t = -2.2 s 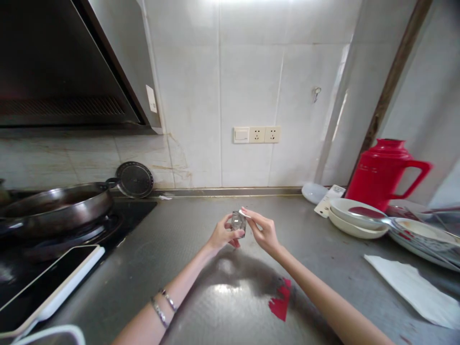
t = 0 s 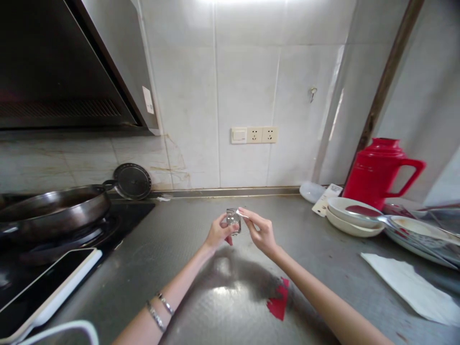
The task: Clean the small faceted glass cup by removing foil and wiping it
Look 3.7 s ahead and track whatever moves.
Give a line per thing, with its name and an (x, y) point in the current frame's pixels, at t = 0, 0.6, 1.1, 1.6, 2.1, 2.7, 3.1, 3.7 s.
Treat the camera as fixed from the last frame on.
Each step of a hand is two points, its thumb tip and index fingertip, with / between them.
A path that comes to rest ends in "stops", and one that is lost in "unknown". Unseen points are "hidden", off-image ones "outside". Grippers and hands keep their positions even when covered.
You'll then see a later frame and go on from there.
left hand: (239, 225)/(236, 218) (236, 219)/(237, 218) (243, 240)/(233, 210) (242, 243)/(234, 216) (241, 244)/(236, 217) (244, 243)/(236, 216) (244, 242)/(234, 216) unknown
right hand: (245, 219)/(237, 213) (233, 234)/(235, 207) (232, 230)/(232, 212) (241, 219)/(235, 216) (241, 221)/(234, 218) stops

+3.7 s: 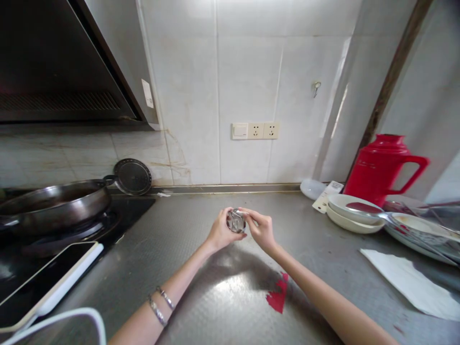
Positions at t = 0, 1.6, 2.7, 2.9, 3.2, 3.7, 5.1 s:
right hand: (245, 216)/(237, 213) (241, 224)/(231, 221) (244, 217)/(237, 212) (243, 218)/(235, 214) (246, 212)/(240, 209) (245, 207)/(238, 208) (243, 211)/(235, 210)

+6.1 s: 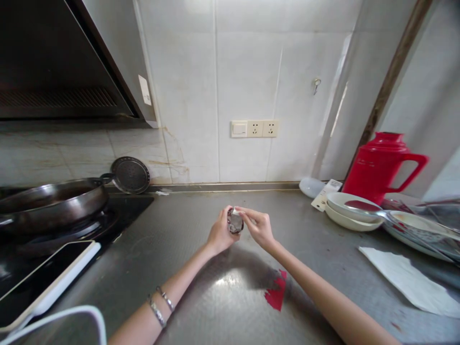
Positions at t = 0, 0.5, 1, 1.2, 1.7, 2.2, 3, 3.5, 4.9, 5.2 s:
small folded white wipe: (236, 210) (237, 209) (235, 211) (237, 211) (236, 211) (235, 211) (235, 211) (238, 210) (236, 221) (237, 218)
left hand: (238, 234)/(233, 208) (238, 234)/(233, 208) (237, 235)/(233, 209) (236, 235)/(233, 210) (238, 236)/(234, 210) (239, 234)/(234, 208) (242, 233)/(233, 209) (243, 235)/(233, 210) (246, 240)/(235, 225) (248, 241)/(236, 223)
right hand: (241, 214)/(234, 211) (242, 211)/(236, 209) (242, 218)/(232, 215) (242, 215)/(235, 212) (242, 215)/(234, 212) (244, 219)/(233, 215) (242, 218)/(233, 214) (243, 212)/(236, 210) (242, 224)/(235, 220) (242, 222)/(235, 219)

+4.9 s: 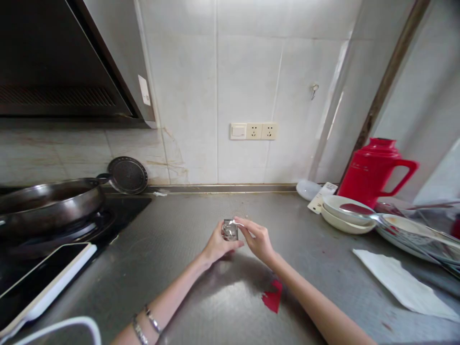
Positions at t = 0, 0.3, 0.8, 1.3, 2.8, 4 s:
small folded white wipe: (235, 223) (236, 221) (236, 220) (232, 221) (225, 226) (228, 217)
left hand: (244, 243)/(233, 227) (246, 244)/(234, 225) (246, 242)/(234, 223) (243, 243)/(231, 221) (239, 242)/(230, 220) (241, 237)/(231, 218)
right hand: (241, 227)/(233, 223) (240, 225)/(234, 222) (240, 226)/(234, 221) (236, 227)/(228, 223) (230, 228)/(221, 226) (233, 219)/(226, 218)

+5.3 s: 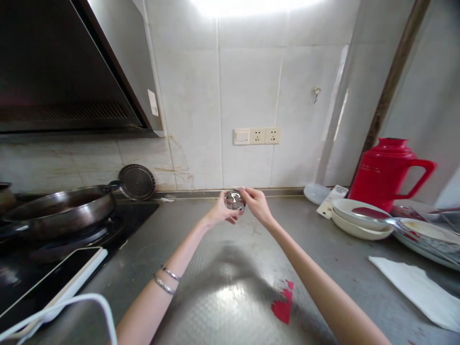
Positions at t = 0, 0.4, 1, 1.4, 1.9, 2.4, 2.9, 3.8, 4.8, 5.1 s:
left hand: (245, 213)/(235, 195) (245, 210)/(237, 194) (244, 209)/(237, 193) (246, 212)/(240, 193) (247, 212)/(242, 194) (248, 212)/(243, 194) (248, 211)/(244, 195) (246, 211)/(244, 194) stops
right hand: (240, 189)/(237, 198) (239, 194)/(231, 193) (239, 194)/(230, 195) (242, 192)/(234, 192) (242, 192)/(235, 192) (244, 191)/(236, 191) (245, 191)/(237, 190) (246, 187)/(238, 188) (247, 186)/(238, 186) (244, 192)/(235, 190)

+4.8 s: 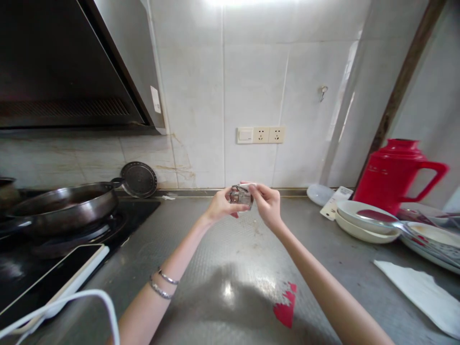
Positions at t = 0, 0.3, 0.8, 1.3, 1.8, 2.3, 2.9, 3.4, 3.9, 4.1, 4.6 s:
small faceted glass cup: (241, 196) (239, 196) (234, 195) (234, 195) (231, 190) (233, 194) (235, 213) (236, 225) (233, 232) stops
small folded white wipe: (245, 186) (241, 188) (237, 193) (235, 195) (239, 186) (242, 185) (241, 201) (241, 213) (236, 221) stops
left hand: (250, 208)/(245, 192) (249, 206)/(245, 192) (248, 204)/(241, 196) (247, 202)/(242, 197) (238, 190)/(238, 190) (241, 195)/(237, 194) (242, 211)/(238, 219) (240, 239)/(227, 214) (243, 248)/(236, 224) stops
right hand: (251, 186)/(241, 186) (248, 192)/(238, 189) (243, 196)/(234, 194) (244, 199)/(234, 196) (246, 193)/(239, 184) (246, 190)/(239, 184) (237, 228)/(236, 200) (233, 232)/(235, 218) (238, 226)/(234, 222) stops

